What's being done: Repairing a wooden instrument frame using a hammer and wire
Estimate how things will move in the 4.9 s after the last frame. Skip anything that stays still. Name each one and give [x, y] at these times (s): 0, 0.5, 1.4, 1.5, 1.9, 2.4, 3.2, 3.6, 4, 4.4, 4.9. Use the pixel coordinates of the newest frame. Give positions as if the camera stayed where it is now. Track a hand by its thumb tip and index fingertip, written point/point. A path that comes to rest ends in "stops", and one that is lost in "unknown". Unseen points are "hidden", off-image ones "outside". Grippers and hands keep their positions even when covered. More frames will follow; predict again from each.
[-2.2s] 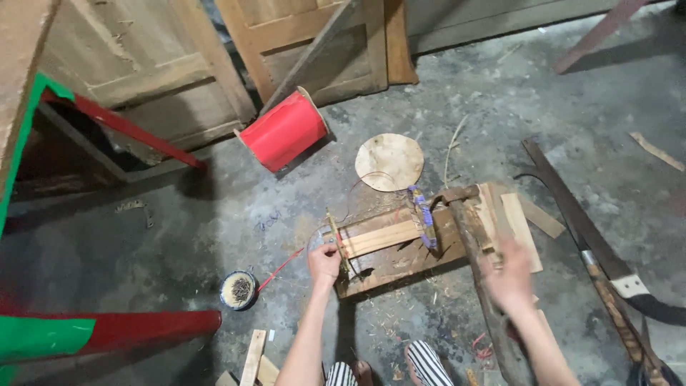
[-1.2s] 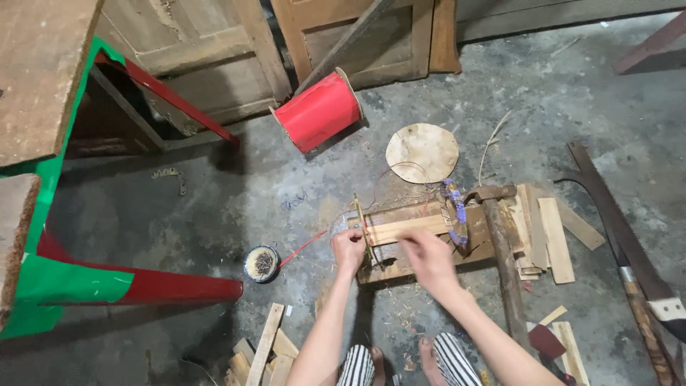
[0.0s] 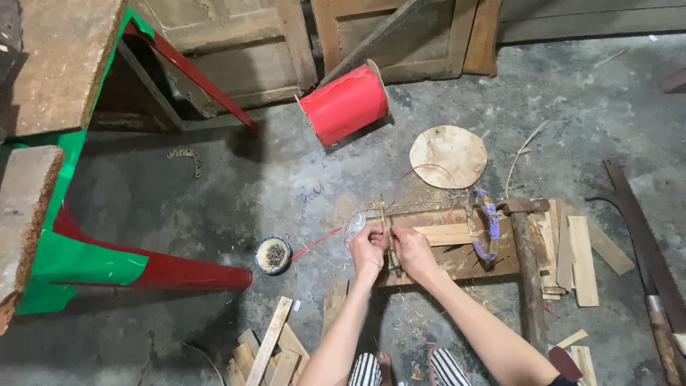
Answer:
left hand: [384, 238]/[384, 231] [384, 238]/[385, 232] [385, 241]/[387, 236] [383, 241]/[385, 235] [387, 245]/[385, 234] [388, 245]/[385, 234] [387, 243]/[383, 234] [368, 225]/[369, 225] [385, 242]/[378, 233] [390, 240]/[385, 234] [388, 238]/[387, 235]

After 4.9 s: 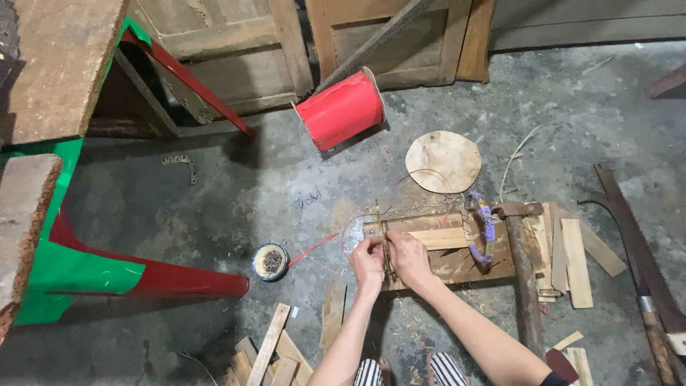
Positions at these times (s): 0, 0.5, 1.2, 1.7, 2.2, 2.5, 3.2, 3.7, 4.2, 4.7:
claw hammer with wooden handle: [525, 271] [525, 271] [525, 271] [531, 270] [598, 276] [493, 295] [431, 284] [417, 281] [419, 281] [422, 289]
right hand: [391, 244]/[390, 247] [386, 242]/[388, 246] [489, 313]/[488, 300] [521, 283]/[545, 270] [573, 298]/[597, 288] [488, 326]/[505, 290] [430, 306]/[430, 268] [414, 303]/[419, 267] [413, 300]/[419, 269] [417, 308]/[418, 281]

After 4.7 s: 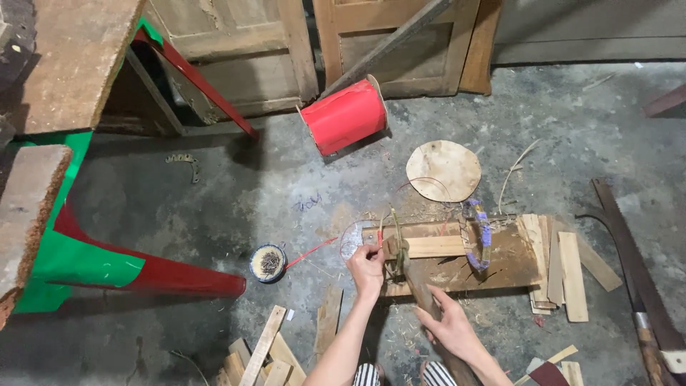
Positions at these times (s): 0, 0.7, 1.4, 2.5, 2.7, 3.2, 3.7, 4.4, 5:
claw hammer with wooden handle: [422, 296] [426, 283] [446, 293] [452, 299] [453, 296] [451, 290] stops
right hand: [417, 315]/[419, 288] [427, 296]/[432, 262] [444, 316]/[451, 283] [446, 309]/[461, 286] [445, 293]/[457, 273] [389, 253]/[386, 246] [385, 252]/[385, 248] [391, 246]/[388, 243] [390, 243]/[388, 241]

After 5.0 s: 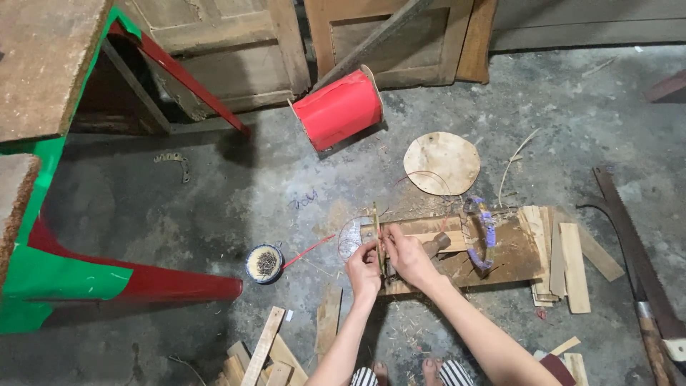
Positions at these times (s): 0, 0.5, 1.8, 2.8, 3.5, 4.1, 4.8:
right hand: [386, 241]/[384, 239] [395, 247]/[390, 247] [386, 245]/[384, 248] [384, 247]/[383, 248] [389, 246]/[386, 251] [387, 246]/[387, 250] [413, 255]/[407, 248]

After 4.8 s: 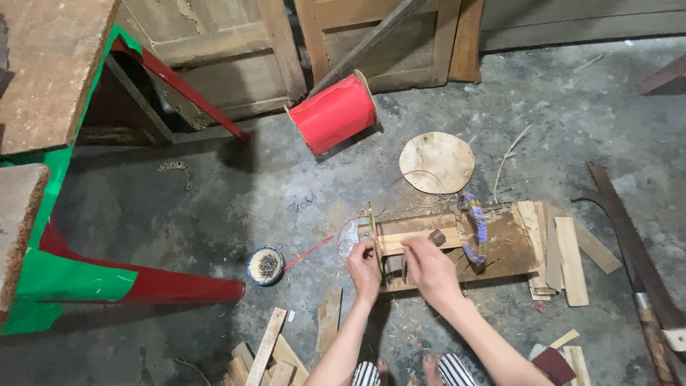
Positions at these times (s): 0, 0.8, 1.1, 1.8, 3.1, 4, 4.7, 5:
claw hammer with wooden handle: [447, 283] [446, 284] [441, 285] [416, 282] [412, 281] [442, 293] [461, 320] [460, 319]
right hand: [408, 252]/[402, 246] [453, 305]/[458, 286] [439, 304]/[442, 282] [411, 292]/[408, 273] [405, 287]/[405, 270] [444, 313]/[446, 284] [460, 341]/[469, 316] [454, 339]/[473, 313]

